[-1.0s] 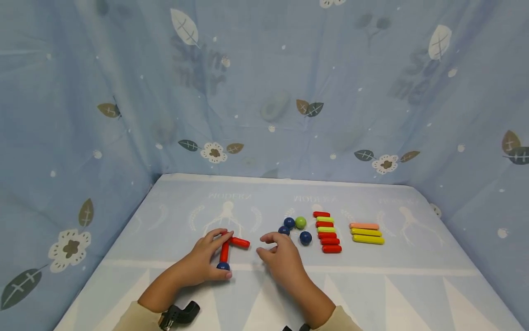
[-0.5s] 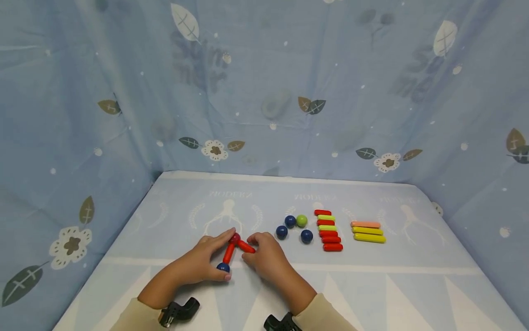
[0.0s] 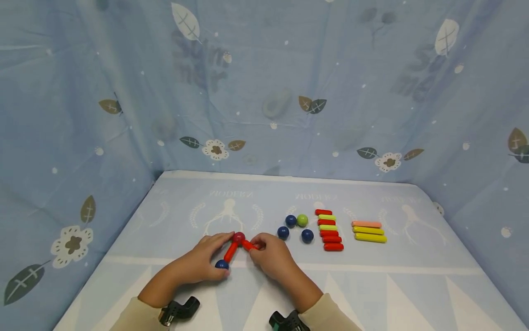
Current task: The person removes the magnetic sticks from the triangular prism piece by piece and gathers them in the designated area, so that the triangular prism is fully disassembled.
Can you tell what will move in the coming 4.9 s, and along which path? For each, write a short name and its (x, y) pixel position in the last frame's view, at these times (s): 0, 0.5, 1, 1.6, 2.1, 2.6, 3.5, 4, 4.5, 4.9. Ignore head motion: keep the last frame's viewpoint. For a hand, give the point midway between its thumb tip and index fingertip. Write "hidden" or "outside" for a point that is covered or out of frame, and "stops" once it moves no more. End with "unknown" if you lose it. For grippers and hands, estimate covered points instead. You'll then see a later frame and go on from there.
short red magnetic stick: (250, 246) (254, 246) (255, 252) (264, 257) (279, 262) (298, 263) (332, 257) (336, 253) stops
red magnetic ball: (239, 238) (243, 240) (244, 240) (244, 240) (244, 240) (244, 240) (245, 241) (246, 241) (247, 244) (250, 252)
dark blue magnetic ball: (222, 266) (214, 256) (213, 250) (213, 250) (213, 249) (213, 249) (214, 249) (214, 250) (215, 250) (217, 256)
right hand: (248, 250) (252, 252) (252, 254) (263, 258) (278, 263) (298, 263) (333, 257) (339, 252) (340, 251) (337, 246)

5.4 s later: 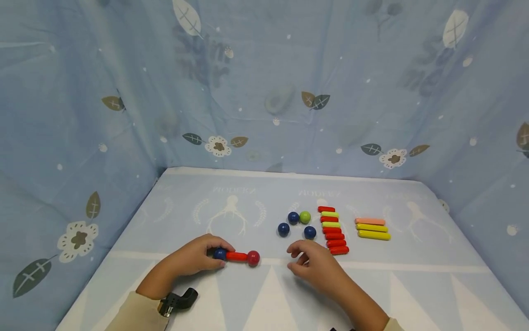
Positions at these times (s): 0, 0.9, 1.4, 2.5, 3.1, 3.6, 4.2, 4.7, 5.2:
red magnetic ball: (253, 258) (253, 259) (252, 261) (256, 262) (273, 254) (284, 251) (299, 249) (310, 247) (310, 246)
right hand: (284, 260) (245, 261) (245, 263) (248, 265) (265, 254) (276, 252) (293, 248) (306, 246) (307, 246)

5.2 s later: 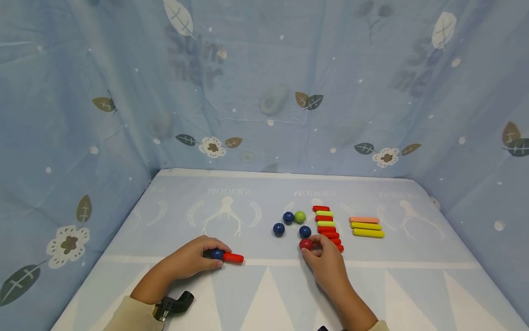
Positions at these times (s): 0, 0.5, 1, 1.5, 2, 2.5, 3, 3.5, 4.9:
right hand: (302, 245) (303, 245) (304, 243) (292, 242) (254, 251) (236, 256) (234, 262) (240, 257) (241, 264)

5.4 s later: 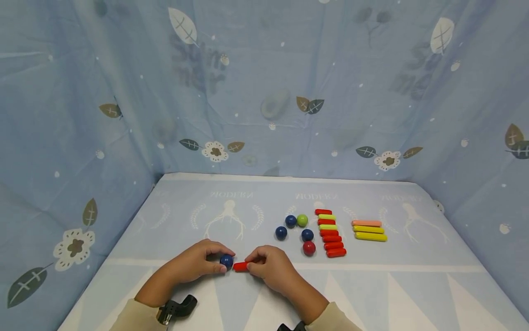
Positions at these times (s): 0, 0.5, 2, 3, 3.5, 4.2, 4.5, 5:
short red magnetic stick: (242, 267) (252, 265) (320, 256) (339, 265) stops
dark blue magnetic ball: (226, 262) (226, 261) (226, 261) (226, 262) (226, 261) (227, 263) (230, 261) (263, 256)
left hand: (229, 264) (229, 263) (229, 263) (229, 264) (229, 263) (229, 264) (233, 263) (263, 258)
right hand: (243, 267) (253, 266) (325, 256) (343, 263) (343, 262) (346, 259) stops

